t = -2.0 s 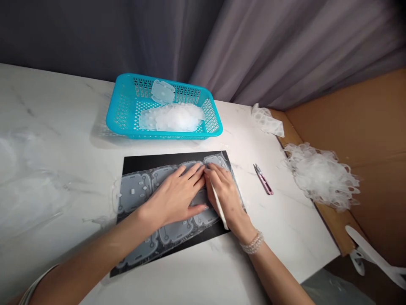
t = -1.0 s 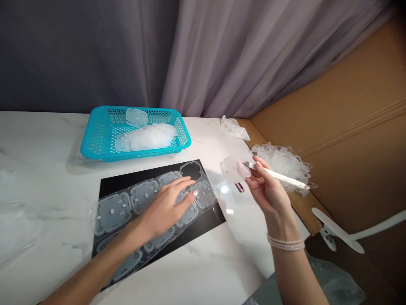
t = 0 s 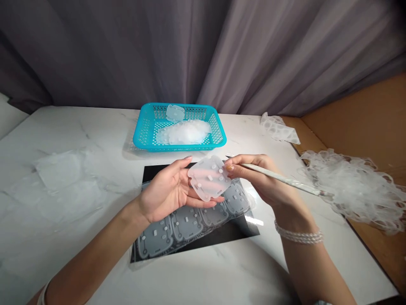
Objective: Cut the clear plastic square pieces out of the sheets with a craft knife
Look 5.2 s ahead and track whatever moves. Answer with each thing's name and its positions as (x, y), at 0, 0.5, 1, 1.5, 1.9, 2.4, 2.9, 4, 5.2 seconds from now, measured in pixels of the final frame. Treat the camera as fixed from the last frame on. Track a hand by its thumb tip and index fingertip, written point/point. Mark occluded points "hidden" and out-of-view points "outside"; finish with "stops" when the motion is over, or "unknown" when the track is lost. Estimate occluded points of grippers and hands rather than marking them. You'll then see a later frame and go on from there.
white-handled craft knife: (277, 176) (278, 178) (282, 174) (283, 174) (271, 150) (271, 132) (271, 229) (254, 243) (384, 243)
clear plastic sheet of molded squares: (187, 216) (187, 216) (187, 216) (187, 216) (187, 216) (183, 216) (184, 206) stops
clear plastic square piece: (209, 177) (211, 175) (208, 173) (209, 176) (211, 151) hidden hidden hidden hidden
clear plastic square piece: (235, 199) (235, 199) (235, 199) (235, 199) (235, 199) (235, 199) (235, 199) (235, 199) (299, 203)
left hand: (194, 156)/(223, 176) (197, 166)/(218, 170) (207, 180)/(204, 147) (193, 170)/(207, 155) (181, 159)/(186, 150) (197, 180)/(207, 175) (216, 219)/(228, 205) (218, 220)/(226, 204) (220, 217)/(232, 209)
right hand: (226, 168)/(224, 171) (229, 165)/(225, 169) (236, 159)/(228, 163) (236, 158)/(229, 163) (228, 134)/(223, 139) (259, 113)/(240, 121) (238, 206)/(233, 199) (233, 214)/(224, 209) (341, 210)/(332, 204)

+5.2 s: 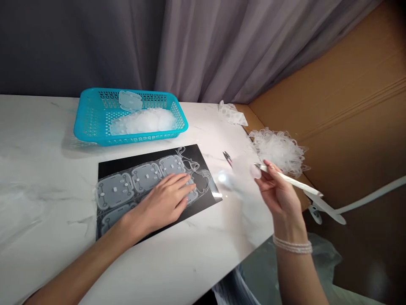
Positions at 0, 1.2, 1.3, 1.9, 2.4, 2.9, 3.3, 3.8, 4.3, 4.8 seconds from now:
white-handled craft knife: (289, 180) (260, 184) (267, 185) (280, 182) (255, 181) (239, 166) (226, 194) (200, 205) (187, 228) (222, 203)
clear plastic square piece: (246, 169) (206, 178) (204, 182) (204, 178) (123, 117) hidden hidden hidden hidden hidden
clear plastic square piece: (181, 189) (181, 189) (181, 189) (181, 189) (181, 189) (181, 189) (181, 189) (181, 189) (181, 189) (191, 189)
left hand: (188, 194)/(198, 185) (186, 177)/(191, 175) (181, 176)/(190, 176) (175, 176)/(192, 173) (122, 117)/(126, 115) (166, 199)/(176, 190) (165, 213)/(174, 197) (165, 214)/(172, 202) (166, 215)/(172, 202) (166, 215)/(175, 197)
right hand: (268, 166)/(264, 164) (248, 176)/(237, 176) (255, 178)/(242, 183) (257, 174)/(244, 185) (244, 167)/(223, 171) (229, 156)/(216, 164) (206, 182)/(200, 181) (175, 196)/(172, 196) (176, 206)/(166, 201) (210, 188)/(202, 179)

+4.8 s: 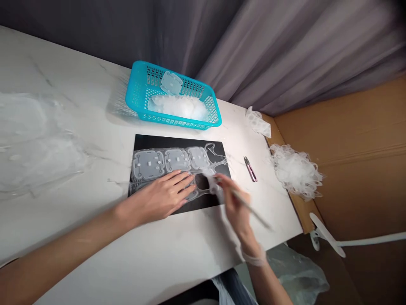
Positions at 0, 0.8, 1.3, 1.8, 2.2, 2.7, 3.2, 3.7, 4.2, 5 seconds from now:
white-handled craft knife: (244, 203) (291, 202) (282, 204) (281, 205) (284, 205) (308, 228) (313, 228) (323, 225) (301, 218) (327, 234)
clear plastic square piece: (214, 182) (253, 193) (234, 197) (232, 198) (229, 194) (225, 198) (228, 202) (225, 201) (222, 205) (223, 200)
left hand: (186, 199)/(196, 186) (206, 190)/(211, 189) (219, 196)/(222, 195) (217, 196)/(220, 197) (215, 195)/(217, 196) (208, 189)/(216, 173) (213, 194)/(208, 154) (209, 196)/(200, 154) (213, 198)/(206, 155) (205, 188)/(200, 153)
right hand: (234, 186)/(227, 176) (285, 189)/(283, 182) (273, 191)/(273, 184) (271, 190)/(268, 184) (270, 188)/(265, 185) (292, 219)/(274, 231) (298, 214)/(285, 232) (292, 207)/(285, 224) (280, 203)/(272, 218) (293, 217)/(285, 238)

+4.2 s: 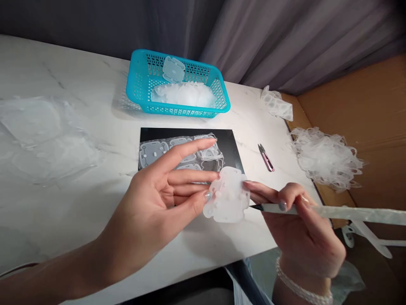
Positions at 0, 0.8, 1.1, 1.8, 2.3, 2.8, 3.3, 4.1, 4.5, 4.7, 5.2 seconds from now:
white-handled craft knife: (327, 212) (366, 234) (361, 230) (230, 156) (265, 136) (241, 150) (234, 142) (221, 144) (216, 144) (217, 158) (202, 168)
clear plastic sheet of molded squares: (180, 163) (180, 163) (180, 163) (178, 167) (183, 167) (179, 169) stops
left hand: (213, 189)/(207, 142) (206, 178)/(200, 141) (205, 178)/(200, 144) (175, 105)/(171, 72) (187, 159)/(197, 152) (187, 160)/(196, 148) (188, 164)/(194, 154) (187, 164)/(193, 154) (187, 164)/(192, 154) (188, 164)/(190, 155) (185, 164)/(191, 152)
right hand: (299, 194)/(287, 211) (315, 211)/(303, 235) (307, 205)/(297, 227) (225, 159)/(228, 153) (254, 142)/(252, 145) (251, 134)/(230, 150) (210, 139)/(205, 147) (197, 143)/(196, 146) (195, 143)/(193, 147) (197, 151)/(193, 152) (193, 154)/(186, 145)

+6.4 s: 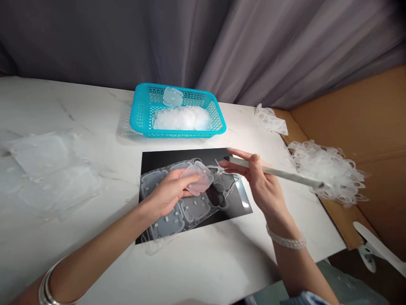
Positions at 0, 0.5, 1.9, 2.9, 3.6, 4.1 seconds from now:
white-handled craft knife: (275, 172) (217, 154) (242, 147) (257, 149) (265, 143) (259, 142)
clear plastic square piece: (197, 179) (193, 178) (199, 176) (204, 170) (214, 171) (213, 172)
left hand: (205, 174)/(207, 172) (203, 176)/(204, 177) (210, 162)/(213, 160) (200, 154)/(209, 150) (207, 172)/(201, 191) (205, 168)/(202, 188)
right hand: (249, 156)/(227, 152) (206, 167)/(214, 178) (213, 169)/(210, 167) (225, 166)/(216, 150) (224, 162)/(238, 176) (225, 156)/(230, 171)

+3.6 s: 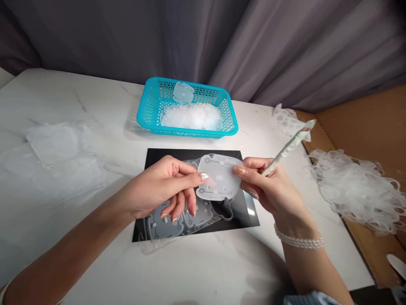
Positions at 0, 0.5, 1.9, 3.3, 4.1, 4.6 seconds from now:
white-handled craft knife: (284, 152) (276, 150) (261, 165) (221, 194) (205, 215) (246, 180)
clear plastic sheet of molded squares: (184, 202) (184, 202) (199, 191) (192, 192) (196, 193) (192, 197)
clear plastic square piece: hidden hidden (201, 169) (201, 169) (199, 166) (210, 163)
left hand: (211, 178)/(201, 200) (209, 174)/(203, 197) (185, 163)/(184, 167) (185, 198)/(190, 186) (185, 200)/(189, 185) (185, 200)/(191, 181)
right hand: (231, 169)/(246, 186) (233, 163)/(237, 179) (250, 167)/(257, 157) (198, 185)/(195, 189) (193, 190)/(183, 181) (231, 170)/(225, 161)

